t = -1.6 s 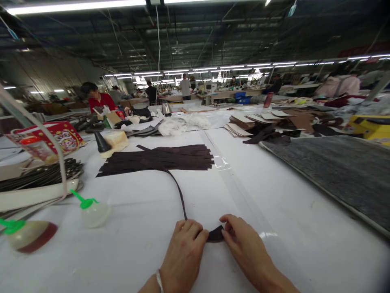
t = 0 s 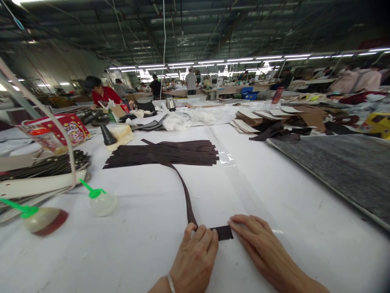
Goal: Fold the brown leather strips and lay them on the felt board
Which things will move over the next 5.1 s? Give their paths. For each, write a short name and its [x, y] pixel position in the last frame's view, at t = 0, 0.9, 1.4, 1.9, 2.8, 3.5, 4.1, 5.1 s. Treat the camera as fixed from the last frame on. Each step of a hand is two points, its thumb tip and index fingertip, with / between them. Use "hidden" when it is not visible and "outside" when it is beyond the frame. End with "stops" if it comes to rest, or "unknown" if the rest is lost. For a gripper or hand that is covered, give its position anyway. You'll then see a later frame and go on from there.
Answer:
brown leather strip: [188, 203] [183, 191] [193, 158] [174, 155] hidden hidden hidden hidden
pile of folded brown leather strips: [165, 153] [165, 153] [165, 153] [165, 153] [175, 152] [172, 154] [170, 155] [175, 155]
left hand: [211, 244]/[219, 232] [208, 219]/[208, 213] [161, 161]/[158, 160] [136, 155]/[132, 152] [168, 141]/[166, 138] [161, 148]/[159, 145] [148, 157]/[146, 152] [165, 159]/[164, 155]

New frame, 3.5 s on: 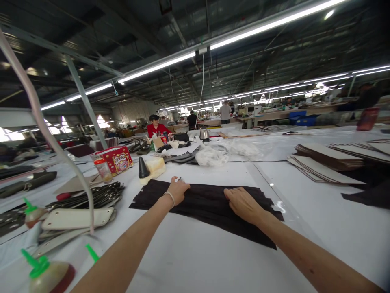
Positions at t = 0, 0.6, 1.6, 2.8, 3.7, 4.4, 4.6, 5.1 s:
pile of folded brown leather strips: [204, 205] [200, 204] [207, 202] [236, 199] stops
left hand: [190, 194]/[189, 188] [174, 202]/[172, 194] [194, 211]/[193, 202] unknown
right hand: [233, 199]/[228, 200] [237, 217]/[227, 211] [228, 221]/[229, 212] unknown

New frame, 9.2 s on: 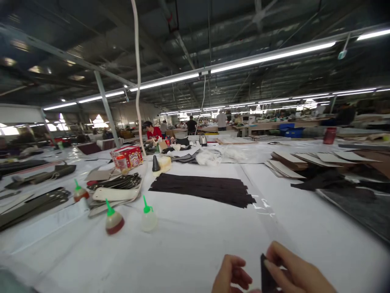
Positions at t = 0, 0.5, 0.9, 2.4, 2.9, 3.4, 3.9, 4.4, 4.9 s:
brown leather strip: hidden [172, 286] outside [178, 290] outside outside [188, 290] [181, 282] [181, 283]

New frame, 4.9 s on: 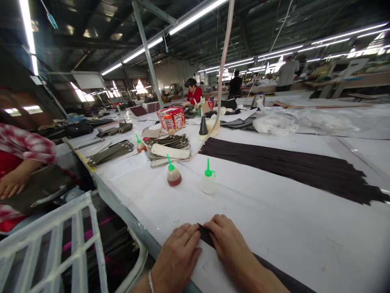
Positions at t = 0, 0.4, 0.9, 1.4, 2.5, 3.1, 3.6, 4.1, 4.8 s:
brown leather strip: [274, 272] [273, 272] [270, 269] [280, 275] outside outside outside outside outside
left hand: [197, 247]/[203, 234] [196, 247]/[203, 233] [192, 244]/[199, 231] [193, 242]/[204, 237] [198, 239]/[215, 232] [198, 240]/[224, 237] [242, 266]/[265, 258] [242, 271]/[264, 261] [242, 274]/[281, 273]
right hand: [214, 232]/[202, 230] [212, 238]/[202, 235] [210, 240]/[199, 228] [218, 233]/[208, 229] [235, 252]/[229, 253] [260, 266]/[252, 271] [268, 274]/[266, 279] outside outside

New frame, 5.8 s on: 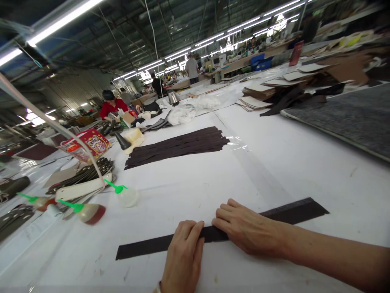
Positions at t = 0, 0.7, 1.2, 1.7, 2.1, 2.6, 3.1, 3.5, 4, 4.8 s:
brown leather strip: [224, 231] [222, 233] [220, 234] stops
left hand: [200, 237]/[210, 223] [205, 255]/[214, 239] [187, 241]/[202, 227] [189, 245]/[205, 226] [188, 248]/[209, 226] [190, 243]/[211, 230] [209, 237]/[227, 226] [227, 242]/[242, 224] [229, 242]/[251, 233] [223, 246]/[238, 223]
right hand: [226, 226]/[222, 233] [217, 216]/[221, 225] [223, 227]/[216, 231] [226, 230]/[231, 238] [228, 231]/[232, 236] [247, 229]/[245, 232] [260, 225]/[261, 233] [260, 227]/[262, 232] [246, 226]/[250, 228] [265, 221]/[262, 228]

